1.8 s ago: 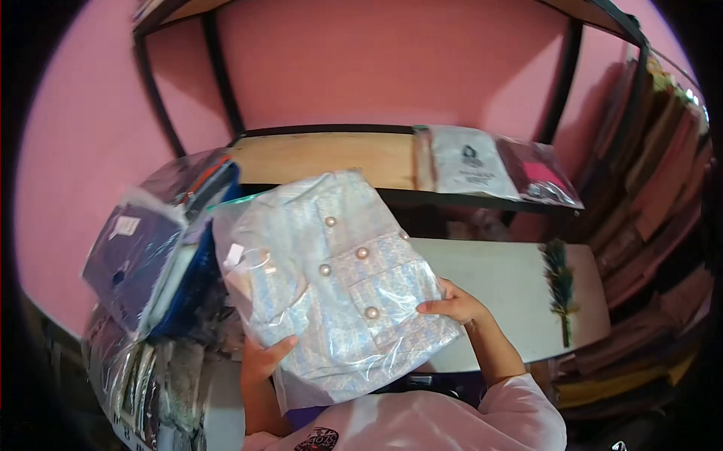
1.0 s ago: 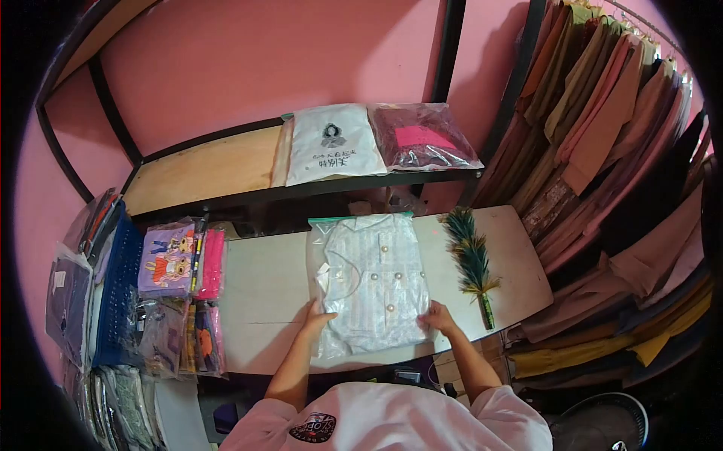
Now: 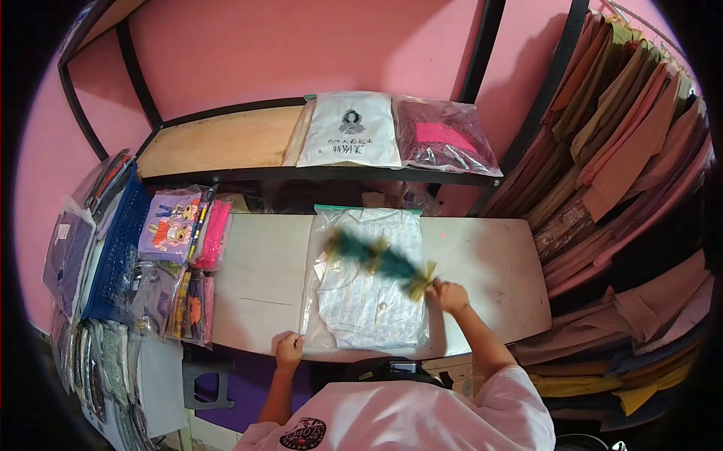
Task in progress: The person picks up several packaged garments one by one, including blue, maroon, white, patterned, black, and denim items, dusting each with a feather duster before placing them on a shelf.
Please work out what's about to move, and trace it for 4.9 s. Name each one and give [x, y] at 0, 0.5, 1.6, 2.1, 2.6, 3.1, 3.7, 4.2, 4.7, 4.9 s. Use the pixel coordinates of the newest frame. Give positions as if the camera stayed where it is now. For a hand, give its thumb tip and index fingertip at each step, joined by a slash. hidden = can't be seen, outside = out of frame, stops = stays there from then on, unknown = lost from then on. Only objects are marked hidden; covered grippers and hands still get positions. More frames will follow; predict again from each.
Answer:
bagged pastel tweed garment: [368, 278] [366, 276] [372, 240] [394, 272] [388, 270] [384, 277] [389, 275] [386, 273] [393, 292] [389, 273]
green feather duster: [384, 262] [365, 333] [491, 263] [499, 260] [395, 297] [427, 246] [479, 259] [482, 265] stops
left hand: [302, 338]/[298, 342] [302, 341]/[299, 341] [381, 268]/[384, 226] [374, 291]/[361, 272] [331, 334]/[331, 333] [330, 334]/[330, 333] [338, 325]/[334, 324] [359, 303]/[344, 283] [349, 304]/[339, 270] [330, 298]/[314, 253]
right hand: [429, 289]/[438, 287] [421, 332]/[425, 323] [492, 307]/[485, 317] [499, 307]/[491, 318] [451, 325]/[453, 323] [450, 300]/[455, 302] [479, 298]/[485, 305] [423, 299]/[441, 291] [443, 298]/[445, 261] [446, 287]/[450, 241]

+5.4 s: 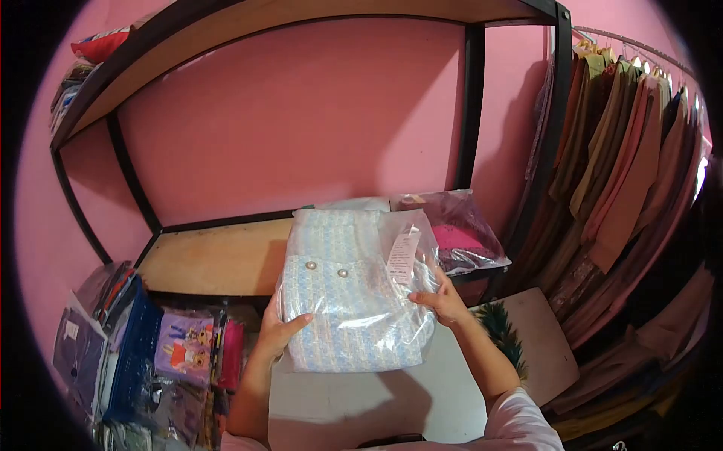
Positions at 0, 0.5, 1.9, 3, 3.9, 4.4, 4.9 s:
bagged pastel tweed garment: [357, 289] [435, 205] [442, 228] stops
bagged blue jeans: [77, 352] [77, 352] [77, 352] [77, 352] [77, 352] [85, 360] [98, 381]
left hand: [313, 318]/[296, 280] [406, 221]/[389, 199] [440, 241]/[427, 223] [312, 444]/[310, 441] [168, 439]/[164, 433] [126, 435]/[125, 432] [100, 426]/[103, 419]
right hand: [413, 300]/[418, 255] [478, 209]/[484, 186] [459, 231]/[470, 221] [471, 396]/[465, 391] [156, 373]/[153, 369] [98, 359]/[92, 354] [113, 386]/[102, 376]

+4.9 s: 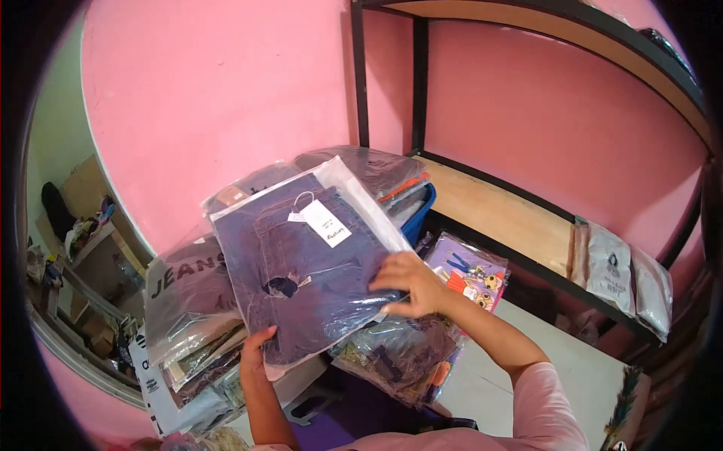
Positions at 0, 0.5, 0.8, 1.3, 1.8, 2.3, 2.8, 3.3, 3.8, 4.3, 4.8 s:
green feather duster: [622, 408] [622, 408] [622, 408] [622, 408] [622, 408] [622, 408] [622, 406] [554, 420] [588, 379] [622, 412] [624, 412]
bagged blue jeans: [305, 265] [325, 284] [393, 290] [549, 374] [585, 385] [566, 399] [562, 400] [567, 395] [559, 398] [565, 397] [597, 363]
left hand: [267, 327]/[273, 314] [301, 360]/[286, 335] [370, 383]/[354, 350] [526, 397]/[529, 372] [557, 411]/[562, 395] [534, 416]/[528, 409] [523, 432]/[522, 425] [521, 433]/[522, 422] [513, 435]/[513, 425] [545, 396]/[542, 384] [615, 382]/[618, 364]
right hand: [389, 295]/[378, 276] [391, 284]/[385, 252] [475, 309]/[473, 281] [583, 391]/[586, 377] [595, 413]/[598, 406] [581, 442]/[582, 443] [601, 445]/[611, 442] [576, 450]/[578, 449] [589, 429]/[590, 432] [605, 441]/[598, 447] [607, 442]/[599, 447]

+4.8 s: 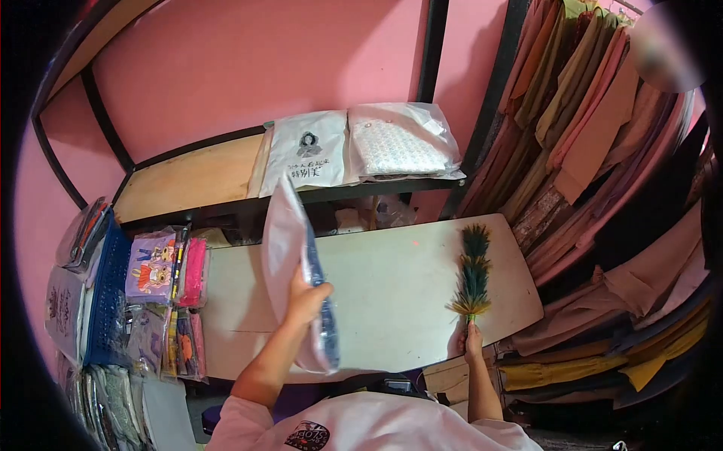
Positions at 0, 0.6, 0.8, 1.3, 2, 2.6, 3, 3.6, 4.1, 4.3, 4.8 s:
green feather duster: [472, 276] [471, 274] [449, 263] [406, 251] [445, 294] [457, 265] stops
bagged blue jeans: [299, 271] [344, 304] [354, 300] [361, 296] [363, 292] [369, 294] [365, 290] [282, 280] [211, 193] [207, 170] [224, 173]
left hand: [329, 287]/[322, 261] [293, 315]/[276, 310] [307, 305]/[298, 303] [319, 322]/[316, 323] [329, 364]/[325, 360] [332, 343]/[318, 336] [338, 323]/[327, 316] [227, 305]/[222, 283] [169, 207]/[170, 193] [169, 182]/[170, 172] [193, 187]/[188, 185]
right hand: [473, 320]/[465, 330] [474, 321]/[466, 331] [460, 320]/[456, 329] [423, 298]/[431, 302] [452, 352]/[457, 352] [463, 315]/[471, 317] [416, 308]/[439, 296] [343, 293]/[339, 262] [238, 190]/[241, 176] [231, 168]/[236, 158] [244, 170]/[253, 153]

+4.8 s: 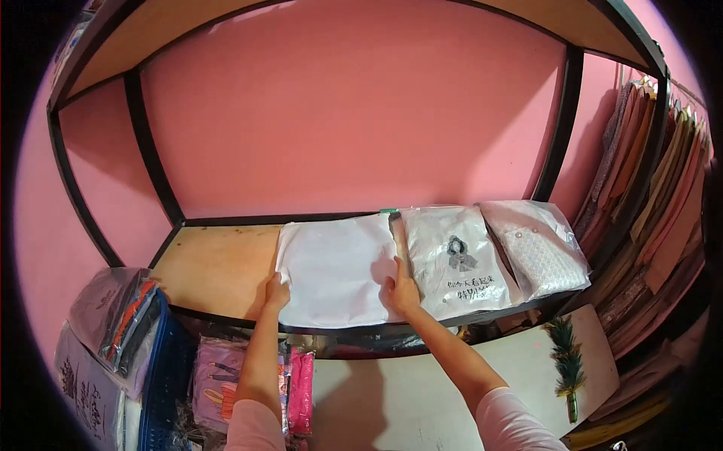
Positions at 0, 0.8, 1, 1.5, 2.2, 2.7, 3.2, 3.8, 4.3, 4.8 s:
bagged black Adidas garment: [107, 312] [107, 312] [107, 312] [107, 312] [107, 312] [107, 312] [98, 312] [111, 345] [140, 380] outside
left hand: [291, 283]/[280, 276] [310, 296]/[295, 271] [313, 299]/[293, 279] [315, 329]/[292, 313] outside outside outside [83, 398]/[98, 386] unknown
right hand: [388, 281]/[399, 259] [361, 304]/[379, 278] [365, 301]/[387, 277] [420, 383]/[426, 357] [497, 438]/[491, 434] [306, 449]/[300, 446] [101, 361]/[93, 339] [106, 424]/[103, 416] [157, 399]/[165, 392] outside

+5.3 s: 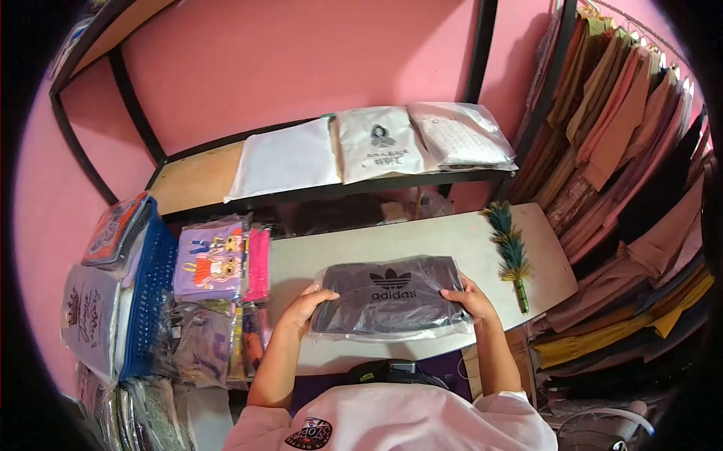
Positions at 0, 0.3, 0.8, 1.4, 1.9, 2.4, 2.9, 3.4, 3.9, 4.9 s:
green feather duster: [509, 253] [509, 253] [509, 253] [508, 250] [412, 318] [432, 265] [495, 258] [502, 258] [505, 258] [410, 296]
bagged black Adidas garment: [390, 297] [413, 264] [413, 288] [412, 289] [410, 287] [409, 295] [411, 291] [392, 273] [422, 281] [413, 281]
left hand: [335, 299]/[337, 286] [378, 299]/[374, 274] [400, 337]/[371, 313] [392, 341]/[379, 336] [387, 355]/[376, 362] [372, 359]/[366, 363] [387, 304]/[373, 301] [419, 272]/[408, 252] [418, 300]/[403, 283] [390, 340]/[380, 333]
right hand: [442, 294]/[440, 271] [461, 288]/[461, 265] [462, 321]/[469, 298] [513, 295]/[521, 285] [470, 326]/[472, 320] [477, 303]/[481, 302] [496, 300]/[497, 306] [510, 296]/[505, 306] [510, 297]/[507, 307] [462, 314]/[467, 309]

